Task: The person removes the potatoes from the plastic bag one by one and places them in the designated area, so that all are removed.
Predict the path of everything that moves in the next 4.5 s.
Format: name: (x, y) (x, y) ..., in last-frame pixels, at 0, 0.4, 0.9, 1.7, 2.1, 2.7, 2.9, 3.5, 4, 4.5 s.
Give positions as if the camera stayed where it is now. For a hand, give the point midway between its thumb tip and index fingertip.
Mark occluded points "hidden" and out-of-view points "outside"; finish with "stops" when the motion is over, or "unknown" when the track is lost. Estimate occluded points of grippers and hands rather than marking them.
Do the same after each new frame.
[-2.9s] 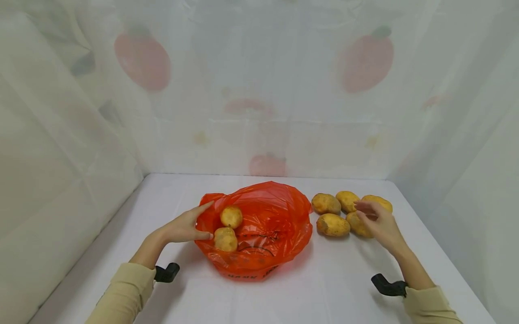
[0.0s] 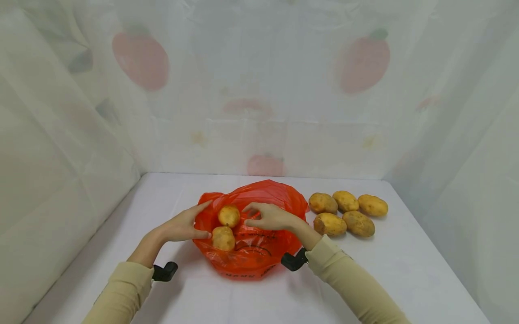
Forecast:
large lumpy yellow potato: (223, 238) (223, 238) (223, 238) (223, 238) (222, 238) (223, 238) (224, 238) (230, 238) (234, 238) (242, 235)
right hand: (238, 221) (231, 228) (228, 235) (222, 240) (221, 243) (222, 242) (223, 242) (227, 237) (228, 234) (235, 229)

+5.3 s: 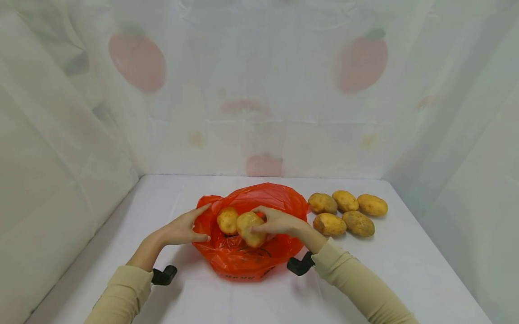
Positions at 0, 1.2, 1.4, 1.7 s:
large lumpy yellow potato: (251, 229) (272, 214) (275, 211) (281, 207)
right hand: (243, 224) (264, 208) (268, 204) (275, 200)

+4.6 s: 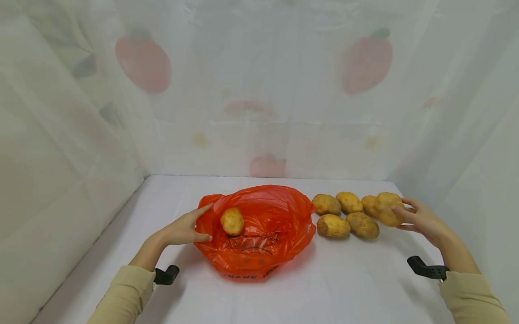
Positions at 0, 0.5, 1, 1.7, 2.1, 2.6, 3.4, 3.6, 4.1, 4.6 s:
large lumpy yellow potato: (389, 209) (395, 217) (393, 226) stops
right hand: (393, 204) (398, 213) (396, 222) (396, 227) (396, 226) (396, 224) (400, 222) (402, 220) (395, 209) (374, 197)

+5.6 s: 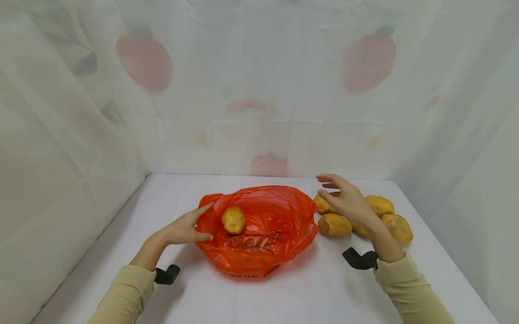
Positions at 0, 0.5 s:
right hand: (312, 186) (280, 192)

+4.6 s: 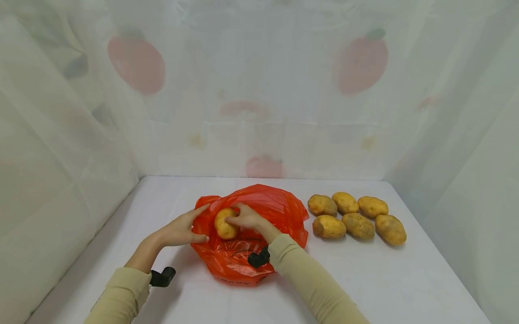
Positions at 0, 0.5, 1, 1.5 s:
smooth golden potato: (227, 224) (229, 223) (235, 220) (239, 216)
right hand: (221, 214) (223, 215) (226, 213) (230, 207)

